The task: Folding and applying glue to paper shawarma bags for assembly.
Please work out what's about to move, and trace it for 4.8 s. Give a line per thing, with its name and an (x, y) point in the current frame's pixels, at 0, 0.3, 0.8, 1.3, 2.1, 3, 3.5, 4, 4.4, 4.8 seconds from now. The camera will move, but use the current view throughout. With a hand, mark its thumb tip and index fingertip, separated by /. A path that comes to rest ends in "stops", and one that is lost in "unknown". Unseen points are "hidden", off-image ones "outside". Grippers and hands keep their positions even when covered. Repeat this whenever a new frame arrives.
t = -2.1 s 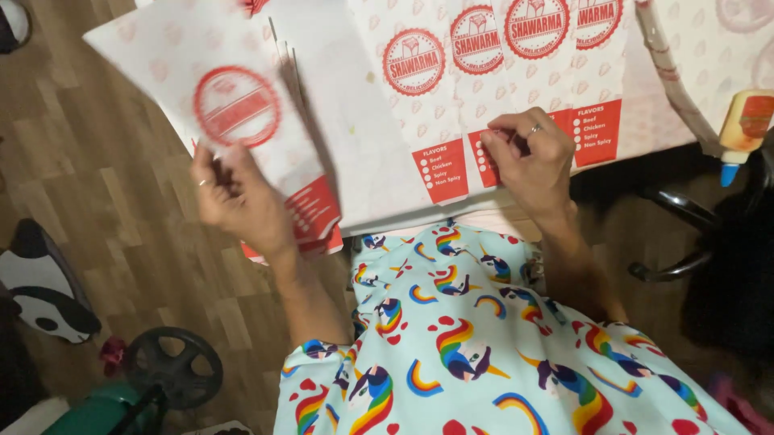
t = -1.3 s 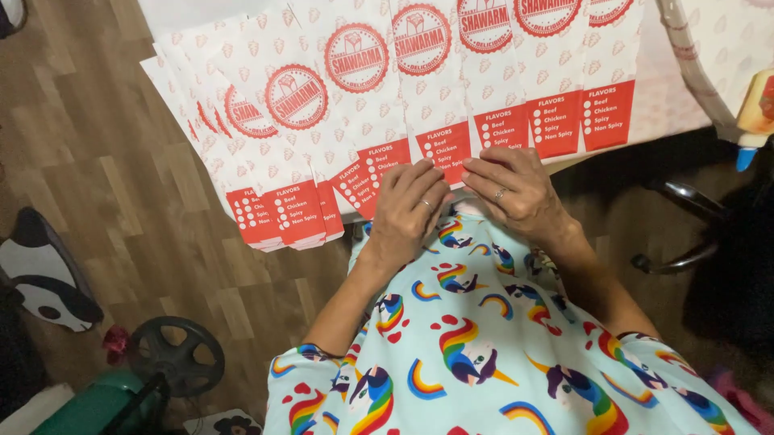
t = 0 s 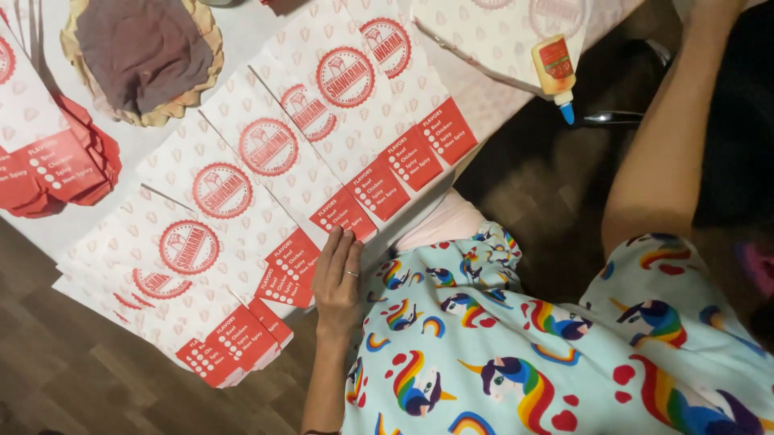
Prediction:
red and white shawarma bag: (239, 211) (239, 211) (239, 211) (239, 211) (239, 211) (239, 211) (233, 209) (243, 198) (252, 199) (253, 199)
red and white shawarma bag: (224, 236) (224, 236) (224, 236) (224, 236) (224, 236) (224, 236) (213, 251) (178, 263) (160, 280) (160, 280)
red and white shawarma bag: (287, 164) (287, 164) (287, 164) (287, 164) (286, 167) (276, 174) (268, 186) stops
left hand: (361, 249)/(359, 241) (362, 250)/(361, 242) (363, 246)/(363, 238) (366, 248)/(361, 240) (359, 246)/(356, 238) (326, 246)/(322, 240) (257, 264)/(207, 275) (198, 294)/(140, 311) (323, 276)/(311, 270) (326, 269)/(321, 264)

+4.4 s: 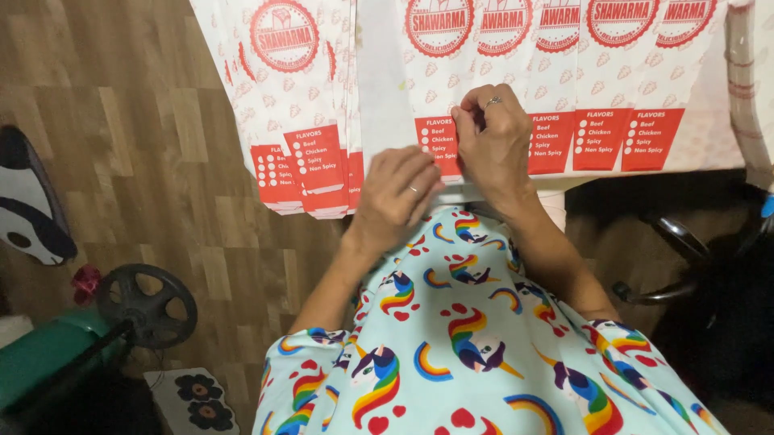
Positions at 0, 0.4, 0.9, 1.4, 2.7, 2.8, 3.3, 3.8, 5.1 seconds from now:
stack of shawarma paper bags: (284, 91) (284, 91) (284, 91) (284, 91) (297, 86) (297, 88) (263, 73) (256, 94) (256, 94)
red and white shawarma bag: (294, 70) (294, 70) (294, 70) (294, 70) (280, 62) (282, 64) (268, 60) (270, 61) (395, 64)
left hand: (449, 183)/(442, 169) (447, 179)/(443, 171) (452, 177)/(449, 174) (448, 177)/(442, 176) (341, 135)/(242, 113) (360, 141)/(249, 108) (300, 125)/(258, 104) (285, 128)/(245, 113) (390, 132)/(389, 128)
right hand: (459, 106)/(465, 108) (454, 165)/(459, 164) (464, 174)/(464, 177) (461, 173)/(464, 176) (467, 168)/(460, 166) (467, 168)/(460, 166) (465, 168)/(460, 165) (465, 168)/(460, 165) (411, 179)/(411, 174)

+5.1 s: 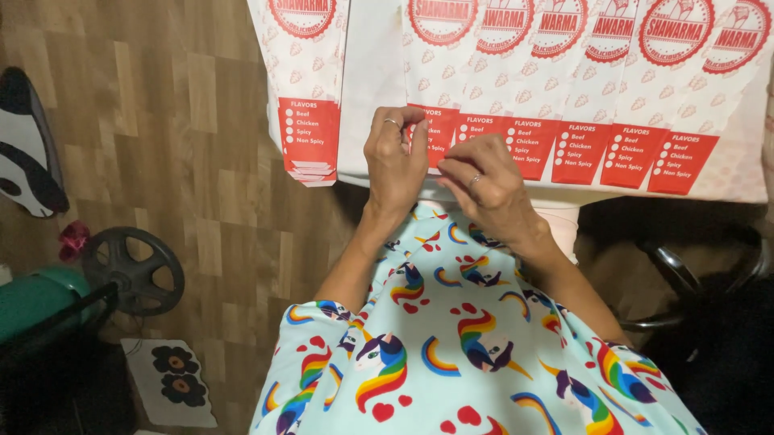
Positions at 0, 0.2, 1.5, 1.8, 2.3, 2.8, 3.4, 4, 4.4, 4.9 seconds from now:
red and white shawarma bag: (438, 54) (444, 56) (438, 58) (438, 54) (438, 54) (438, 54) (438, 54) (383, 53) stops
red and white shawarma bag: (305, 51) (305, 51) (305, 51) (305, 51) (300, 48) (302, 48) (319, 45) (379, 54) stops
left hand: (421, 123)/(420, 118) (425, 127)/(423, 121) (426, 165)/(419, 165) (382, 149)/(393, 150) (319, 108)/(300, 103) (317, 106)/(314, 117) (334, 110)/(336, 121) (419, 129)/(397, 133) (374, 176)/(370, 170) (371, 167)/(370, 167)
right hand: (438, 172)/(439, 166) (435, 174)/(436, 174) (442, 169)/(443, 170) (448, 171)/(442, 169) (446, 171)/(440, 169) (446, 170)/(440, 169) (446, 168)/(440, 170) (443, 168)/(439, 170) (392, 178)/(394, 177) (385, 167)/(387, 169)

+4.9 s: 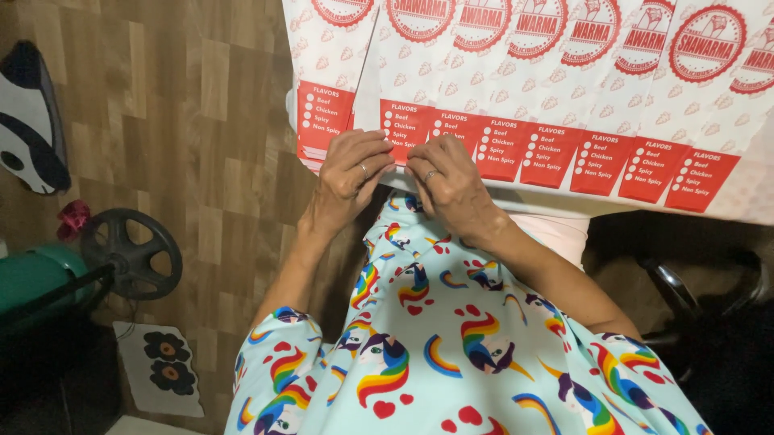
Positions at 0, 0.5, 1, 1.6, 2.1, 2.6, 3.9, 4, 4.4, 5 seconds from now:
glue bottle with blue nozzle: hidden hidden outside outside outside (768, 237) (761, 233) (768, 234) (751, 231) (773, 240)
left hand: (393, 162)/(391, 161) (402, 157)/(393, 154) (395, 155)/(406, 153) (687, 191)/(683, 181) (691, 189)/(679, 192) (670, 204)/(677, 193) (680, 189)/(684, 188) (673, 187)/(683, 188) (660, 189)/(682, 186) (656, 173)/(649, 177)
right hand: (407, 162)/(409, 165) (411, 159)/(414, 159) (450, 155)/(440, 154) outside outside (729, 232)/(769, 235) (725, 229)/(763, 232) (728, 229)/(768, 233) (719, 229)/(754, 230) (758, 238)/outside

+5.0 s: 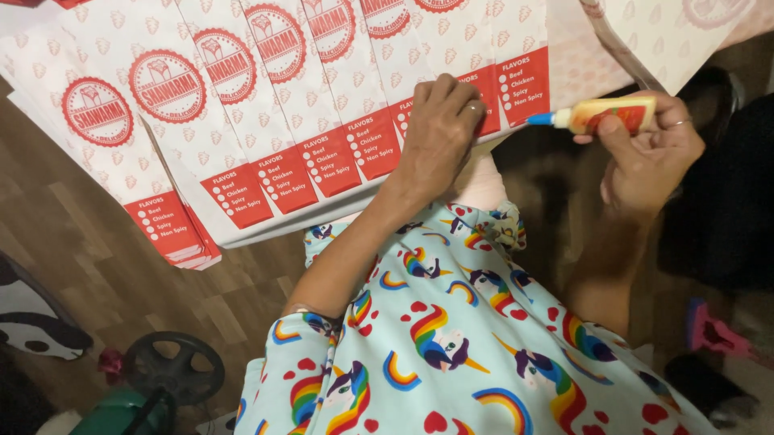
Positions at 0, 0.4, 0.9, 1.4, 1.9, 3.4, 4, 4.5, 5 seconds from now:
glue bottle with blue nozzle: (602, 116) (549, 126) (548, 124) (521, 131) (527, 132) (485, 143) (463, 147) (481, 142) (408, 165)
left hand: (478, 104)/(476, 110) (470, 137)/(465, 129) (489, 139)/(467, 124) (464, 119)/(471, 117) (454, 124)/(470, 114) (436, 161)/(416, 148) (406, 149)/(419, 139) (376, 151)/(378, 154) (383, 180)/(381, 160)
right hand: (606, 111)/(628, 103) (541, 127)/(568, 109) (539, 122)/(567, 107) (519, 132)/(545, 110) (524, 132)/(549, 111) (488, 143)/(507, 120) (469, 146)/(485, 125) (491, 140)/(509, 115) (423, 164)/(431, 140)

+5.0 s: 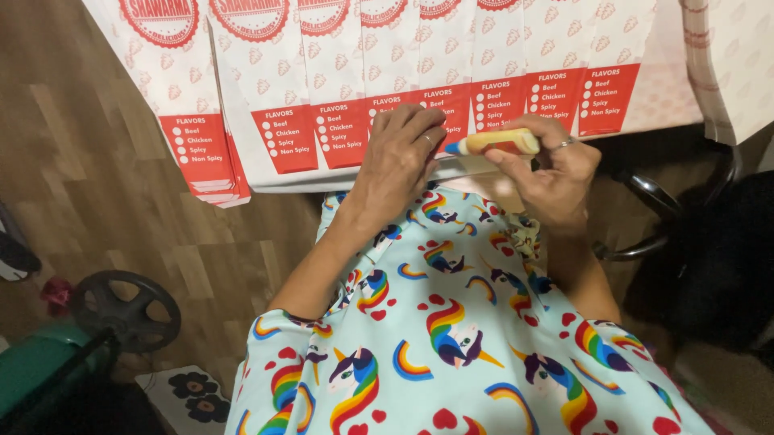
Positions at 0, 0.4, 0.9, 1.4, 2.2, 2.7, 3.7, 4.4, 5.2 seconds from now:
glue bottle with blue nozzle: (496, 144) (510, 142) (487, 143) (516, 138) (446, 148) (435, 150) (390, 152) (402, 153) (412, 148)
left hand: (438, 158)/(445, 136) (446, 149)/(444, 134) (434, 134)/(446, 135) (395, 135)/(400, 136) (395, 163)/(391, 145) (384, 146)/(390, 146) (341, 171)/(338, 154) (345, 158)/(338, 150) (303, 150)/(315, 148)
right hand: (491, 150)/(509, 127) (502, 147)/(520, 125) (482, 149)/(501, 125) (510, 141)/(532, 118) (441, 154)/(453, 130) (433, 156)/(447, 130) (387, 159)/(394, 134) (403, 158)/(412, 135) (413, 152)/(422, 128)

